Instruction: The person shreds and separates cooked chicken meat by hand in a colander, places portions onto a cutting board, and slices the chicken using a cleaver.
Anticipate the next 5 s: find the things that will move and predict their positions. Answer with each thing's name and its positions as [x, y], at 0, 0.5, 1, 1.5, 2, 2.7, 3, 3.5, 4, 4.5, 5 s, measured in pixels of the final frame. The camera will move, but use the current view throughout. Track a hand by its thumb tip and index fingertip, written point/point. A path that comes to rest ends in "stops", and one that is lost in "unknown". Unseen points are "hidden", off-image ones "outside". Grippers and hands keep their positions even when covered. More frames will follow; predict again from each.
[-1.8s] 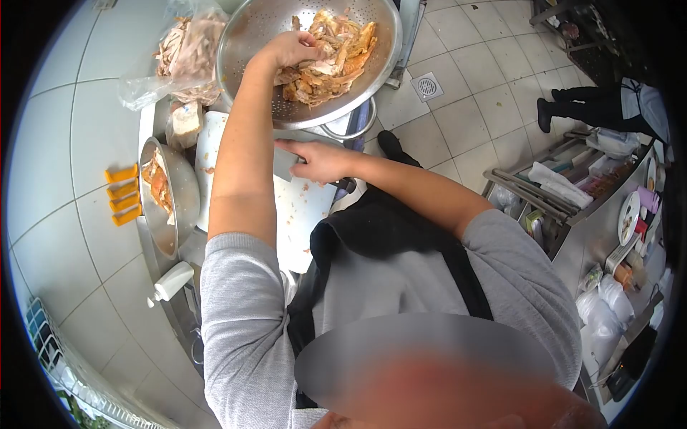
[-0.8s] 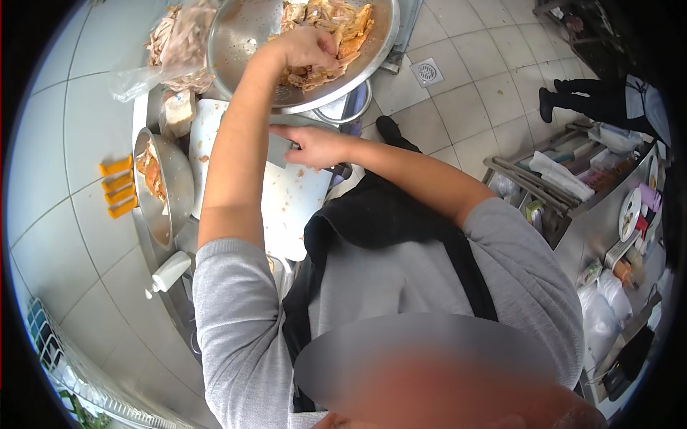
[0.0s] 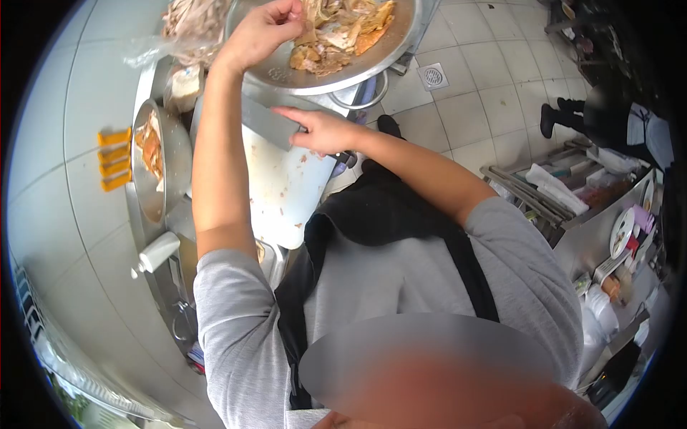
steel cleaver with black handle: [279, 129] [278, 128] [288, 185] [284, 185] [281, 181] [281, 177] [280, 180] [298, 173] [300, 162] [279, 182] [307, 180]
pale strip of cooked chicken: [302, 19] [234, 141] [259, 180] [259, 182] [255, 181] [247, 180] [245, 179] [238, 180] [247, 165] [249, 180] [252, 178]
left hand: [298, 27]/[299, 26] [227, 159]/[224, 153] [261, 189]/[256, 187] [260, 187]/[256, 187] [260, 187]/[257, 187] [265, 193]/[258, 188] [269, 194]/[260, 187] [235, 198]/[227, 199] [252, 178]/[249, 173] [247, 189]/[247, 185] [251, 188]/[248, 183]
right hand: [296, 141]/[275, 110] [291, 141]/[274, 112] [315, 181]/[275, 172] [311, 183]/[282, 177] [312, 183]/[285, 174] [306, 184]/[285, 164] [303, 186]/[283, 168] [325, 185]/[308, 162] [327, 173]/[310, 150] [306, 185]/[285, 170] [325, 186]/[310, 169]

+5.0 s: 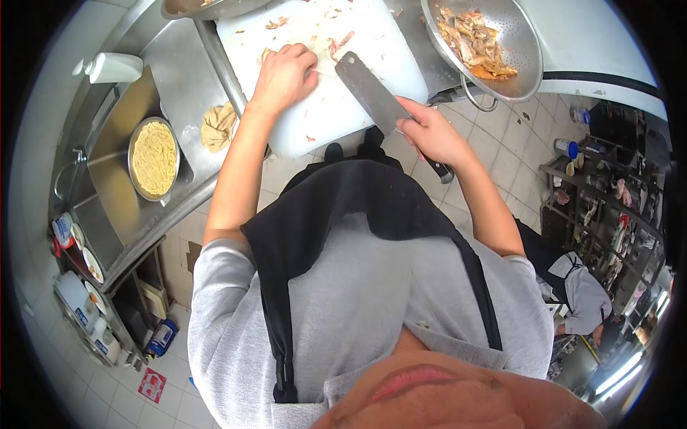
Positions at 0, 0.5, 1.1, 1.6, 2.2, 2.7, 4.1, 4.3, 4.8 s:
steel cleaver with black handle: [383, 106] [385, 50] [387, 48] [396, 55] [404, 59] [397, 51] stops
pale strip of cooked chicken: [321, 62] [348, 48] hidden hidden hidden hidden hidden hidden hidden
left hand: [310, 69]/[312, 62] [334, 49]/[345, 40] outside [445, 47]/[449, 35] [465, 50]/[462, 43] [477, 34]/[472, 34] [482, 32]/[485, 25] [471, 30]/[465, 22] [464, 32]/[464, 27]
right hand: [402, 124]/[389, 101] [392, 69]/[395, 49] [396, 67]/[395, 48] [404, 70]/[395, 51] [404, 69]/[401, 48] stops

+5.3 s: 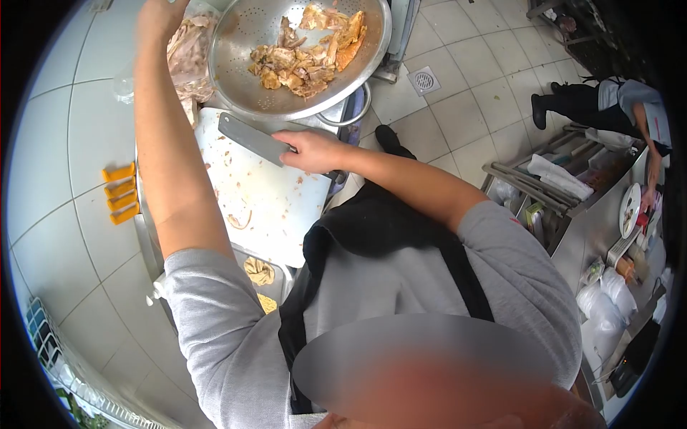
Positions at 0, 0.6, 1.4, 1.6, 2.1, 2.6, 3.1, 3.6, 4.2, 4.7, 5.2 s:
steel cleaver with black handle: [267, 147] [275, 150] [238, 129] [234, 128] [263, 145] [265, 146] [265, 147] [265, 146] [264, 144] [288, 145] [273, 146]
heap of cooked chicken pieces: [308, 56] [324, 52] [319, 52] [317, 50] [306, 55] [306, 55] [306, 55] [306, 55] [306, 55] [318, 56] [313, 57]
large clear plastic bag of chicken scraps: [190, 59] [190, 59] [190, 59] [190, 59] [190, 59] [161, 60] [174, 63] [183, 58] stops
left hand: outside [302, 53]/[301, 42] [308, 52]/[303, 46] [304, 43]/[300, 40] [184, 26]/[178, 29] [206, 23]/[196, 25] [198, 25]/[191, 22] [161, 35]/[152, 42] [187, 36]/[182, 38] [304, 13]/[299, 1] [291, 61]/[282, 54]

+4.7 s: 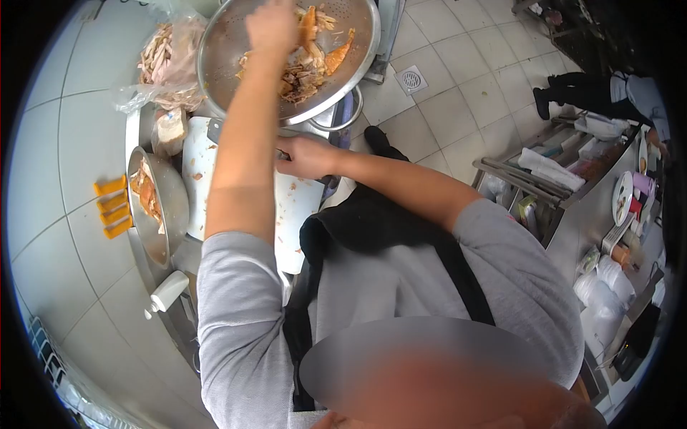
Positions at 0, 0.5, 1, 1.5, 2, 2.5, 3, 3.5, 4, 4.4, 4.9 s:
steel cleaver with black handle: [280, 151] [264, 153] [270, 155] [262, 155] [266, 156] [260, 154] [266, 156] [269, 156] [258, 153] [259, 153] [265, 154]
left hand: [291, 18]/[286, 5] [280, 67]/[271, 60] [303, 32]/[298, 34] [267, 52]/[257, 41] [284, 40]/[279, 30] [252, 84]/[243, 76] [283, 37]/[274, 37] [298, 34]/[290, 27] [192, 2]/[194, 4] [247, 44]/[238, 32] [303, 80]/[305, 71]

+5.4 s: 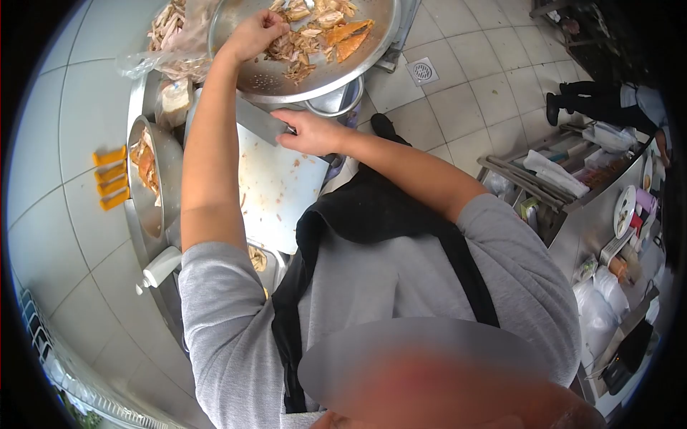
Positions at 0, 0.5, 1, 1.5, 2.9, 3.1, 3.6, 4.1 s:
steel cleaver with black handle: [265, 127] [264, 126] [273, 137] [281, 135] [253, 163] [250, 162] [258, 163] [257, 138]
brown bony piece of cooked chicken: [286, 27] [227, 82] [251, 175] [246, 172] [234, 182] [228, 196] stops
left hand: [289, 37]/[280, 36] [223, 73]/[223, 62] [252, 175]/[241, 164] [251, 164]/[239, 157] [233, 163]/[227, 160] [177, 156]/[165, 155] [223, 116]/[212, 112] [191, 165]/[177, 162]
right hand: [279, 141]/[272, 116] [277, 141]/[274, 118] [291, 145]/[276, 122] [299, 141]/[281, 121] [274, 164]/[272, 154] [274, 166]/[273, 155] [280, 168]/[277, 157] [277, 150]/[281, 136]

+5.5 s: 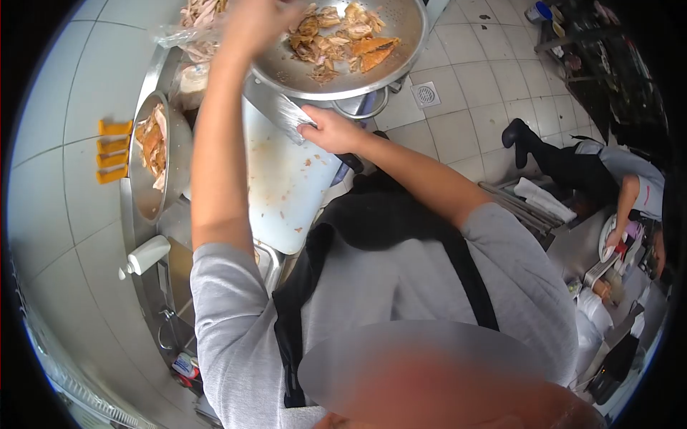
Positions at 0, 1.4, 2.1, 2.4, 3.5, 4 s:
steel cleaver with black handle: [288, 116] [300, 119] [297, 121] [301, 125] [289, 117] [289, 116]
heap of cooked chicken pieces: [339, 39] [340, 36] [337, 43] [340, 41] [322, 44] [322, 44]
small plastic bag with a pale food block: [192, 83] [192, 83] [192, 83] [192, 83] [200, 74] [175, 75]
left hand: [299, 4]/outside [350, 72]/[344, 64] [352, 37]/[344, 30] [351, 19]/[355, 3] [201, 86]/[195, 63] [159, 62]/[146, 65]

